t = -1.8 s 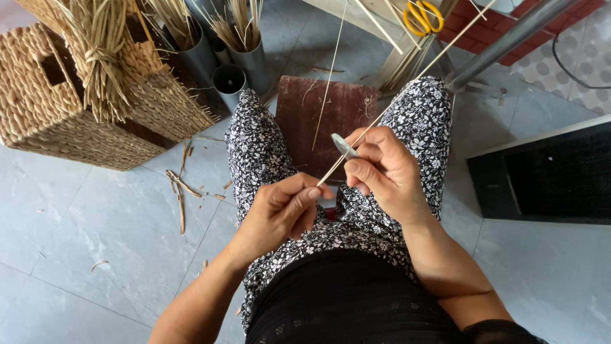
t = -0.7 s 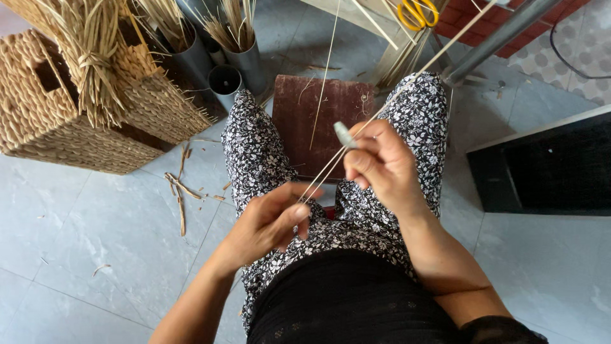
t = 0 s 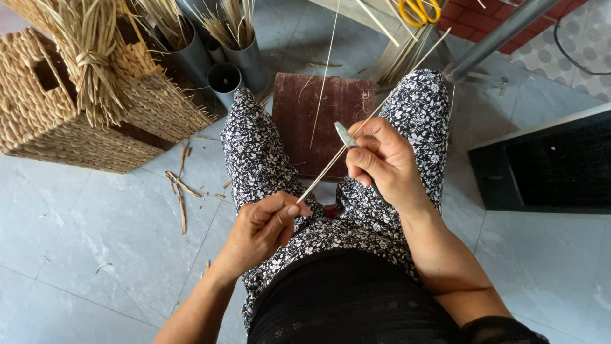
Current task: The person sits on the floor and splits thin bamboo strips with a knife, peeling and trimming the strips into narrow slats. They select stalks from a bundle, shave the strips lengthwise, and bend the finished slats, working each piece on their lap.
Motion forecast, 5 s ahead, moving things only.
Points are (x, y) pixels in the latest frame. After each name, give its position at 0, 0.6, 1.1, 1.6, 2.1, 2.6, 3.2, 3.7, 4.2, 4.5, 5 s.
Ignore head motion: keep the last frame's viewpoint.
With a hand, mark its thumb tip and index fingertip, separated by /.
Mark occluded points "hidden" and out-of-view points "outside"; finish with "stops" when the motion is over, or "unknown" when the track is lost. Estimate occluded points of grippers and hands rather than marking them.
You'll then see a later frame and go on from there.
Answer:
small knife with black handle: (355, 151) (373, 145) (422, 143) (350, 169) (341, 165) (333, 165) (408, 78) (391, 87) (372, 98) (372, 105) (357, 119)
thin pale bamboo strip: (368, 121) (353, 141) (340, 160) (332, 103) (329, 119) (331, 112) (299, 103) (303, 83) (315, 70) (309, 65) (306, 67)
thin pale bamboo strip: (325, 75) (325, 75) (325, 75) (325, 75) (325, 75) (325, 75) (325, 75) (325, 75) (325, 75) (329, 31) outside
left hand: (295, 206)/(307, 216) (284, 215)/(294, 224) (267, 219)/(278, 228) (284, 192)/(299, 199) (289, 195)/(304, 195) (299, 182)/(313, 185) (267, 169)/(280, 170) (304, 97)/(311, 93) (326, 95)/(319, 94) (322, 86)/(324, 88) (316, 107)/(322, 110)
right hand: (351, 150)/(351, 139) (368, 134)/(369, 125) (430, 96)/(424, 97) (332, 159)/(320, 150) (320, 158)/(314, 155) (311, 156)/(307, 161) (417, 23)/(415, 34) (387, 42)/(373, 41) (362, 71)/(353, 63) (366, 78)/(351, 69) (339, 98)/(325, 84)

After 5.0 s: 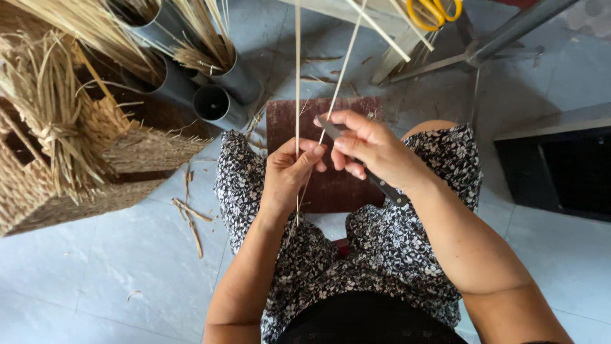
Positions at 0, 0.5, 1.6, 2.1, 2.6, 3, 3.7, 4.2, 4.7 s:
small knife with black handle: (361, 161) (385, 133) (366, 159) (394, 125) (349, 161) (368, 152) (353, 187) (354, 261) (375, 200)
thin pale bamboo strip: (297, 100) (325, 93) (314, 126) stops
thin pale bamboo strip: (329, 115) (343, 126) (336, 125) (260, 164) (195, 199) (220, 205) (295, 211) (278, 231) (295, 250)
left hand: (314, 145)/(321, 146) (331, 110)/(336, 102) (302, 176)/(312, 173) (241, 210)/(249, 208) (181, 185)/(176, 180) (209, 199)/(209, 195) (305, 204)/(301, 189) (295, 218)/(299, 209) (304, 233)/(309, 223)
right hand: (338, 140)/(321, 121) (368, 104)/(349, 86) (342, 136)/(324, 123) (386, 91)/(372, 71) (336, 163)/(324, 159) (346, 143)/(341, 143) (332, 181)/(320, 178) (344, 242)/(328, 239) (368, 190)/(349, 176)

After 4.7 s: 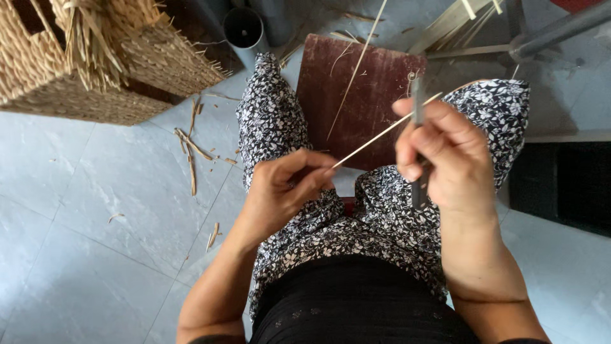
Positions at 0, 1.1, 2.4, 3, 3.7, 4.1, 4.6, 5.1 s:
small knife with black handle: (418, 143) (370, 184) (400, 172) (388, 195) (389, 204) (388, 206) stops
thin pale bamboo strip: (339, 163) (344, 161) (346, 148) (344, 160) (349, 164) (351, 164) stops
left hand: (328, 170)/(334, 162) (330, 172)/(335, 170) (340, 157)/(344, 147) (339, 167)/(342, 158) (344, 167)/(347, 159) (345, 167)/(346, 162) stops
right hand: (415, 130)/(396, 114) (374, 178)/(356, 141) (393, 161)/(382, 128) (391, 175)/(365, 139) (397, 183)/(363, 154) (395, 185)/(362, 159) (395, 189)/(361, 161) (393, 191)/(363, 164)

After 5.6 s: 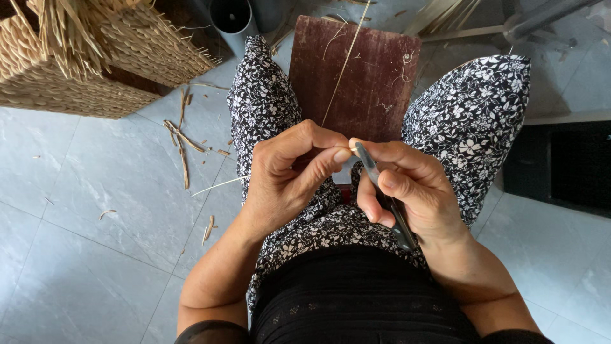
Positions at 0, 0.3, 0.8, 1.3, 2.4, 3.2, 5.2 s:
thin pale bamboo strip: (350, 150) (350, 150) (352, 150) (355, 150) (359, 153) (358, 157) (239, 232)
left hand: (344, 153)/(342, 150) (347, 153)/(343, 152) (349, 154)/(347, 152) (355, 154)/(351, 151) (356, 158)/(348, 155) (352, 162)/(346, 160) (312, 333)/(336, 325)
right hand: (391, 176)/(359, 148) (392, 177)/(362, 148) (392, 174)/(369, 153) (392, 169)/(373, 153) (392, 164)/(378, 156) (391, 161)/(375, 154) (446, 294)/(427, 280)

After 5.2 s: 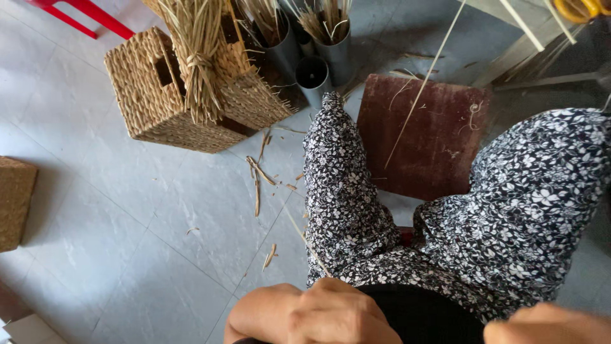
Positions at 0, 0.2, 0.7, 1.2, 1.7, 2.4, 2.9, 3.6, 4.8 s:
small knife with black handle: hidden hidden hidden (500, 267) (515, 197) (484, 225) (479, 210) (455, 202) (440, 172)
thin pale bamboo strip: (310, 248) (303, 252) (400, 282) (406, 262) (396, 204) (404, 202) (414, 192) (404, 170) (396, 148)
left hand: outside outside/(395, 325) (399, 282)/(389, 267) (395, 262)/(385, 252) (391, 206)/(379, 206) (398, 204)/(388, 201) (382, 190)/(377, 190) (395, 172)/(389, 169) (389, 155)/(385, 151)
right hand: (515, 342)/(494, 326) (551, 309)/(526, 296) (593, 293)/(530, 227) (499, 284)/(455, 258) (533, 184)/(492, 147) (474, 239)/(429, 200) (482, 194)/(449, 171) (444, 186)/(412, 158) (430, 141)/(408, 126)

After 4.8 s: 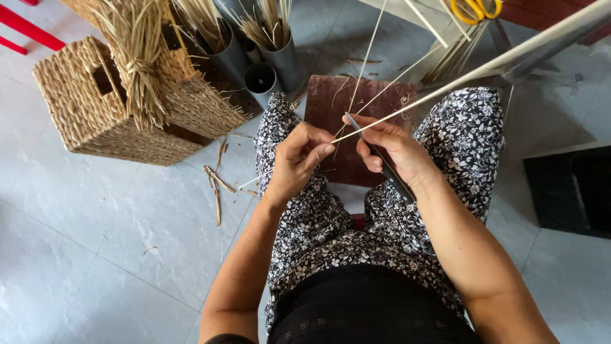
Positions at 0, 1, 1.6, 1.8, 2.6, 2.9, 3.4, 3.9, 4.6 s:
small knife with black handle: (380, 159) (490, 149) (377, 201) (370, 195) (398, 194) (422, 187) (445, 182) (472, 173) (516, 186)
thin pale bamboo strip: (339, 140) hidden (367, 158) (357, 167) (369, 172) (364, 178) (353, 185) (334, 194) (308, 174)
left hand: (332, 146)/(329, 142) (170, 81)/(177, 85) (331, 187)/(334, 187) (327, 194)/(329, 193) (317, 208)/(318, 204) (303, 212)/(305, 208) (292, 216)/(295, 210) (281, 219)/(284, 212) (270, 207)/(271, 202)
right hand: (367, 131)/(349, 119) (518, 108)/(498, 95) (360, 186)/(351, 162) (358, 187)/(350, 165) (386, 180)/(381, 159) (414, 168)/(410, 147) (438, 159)/(435, 138) (471, 146)/(465, 128) (561, 125)/(551, 110)

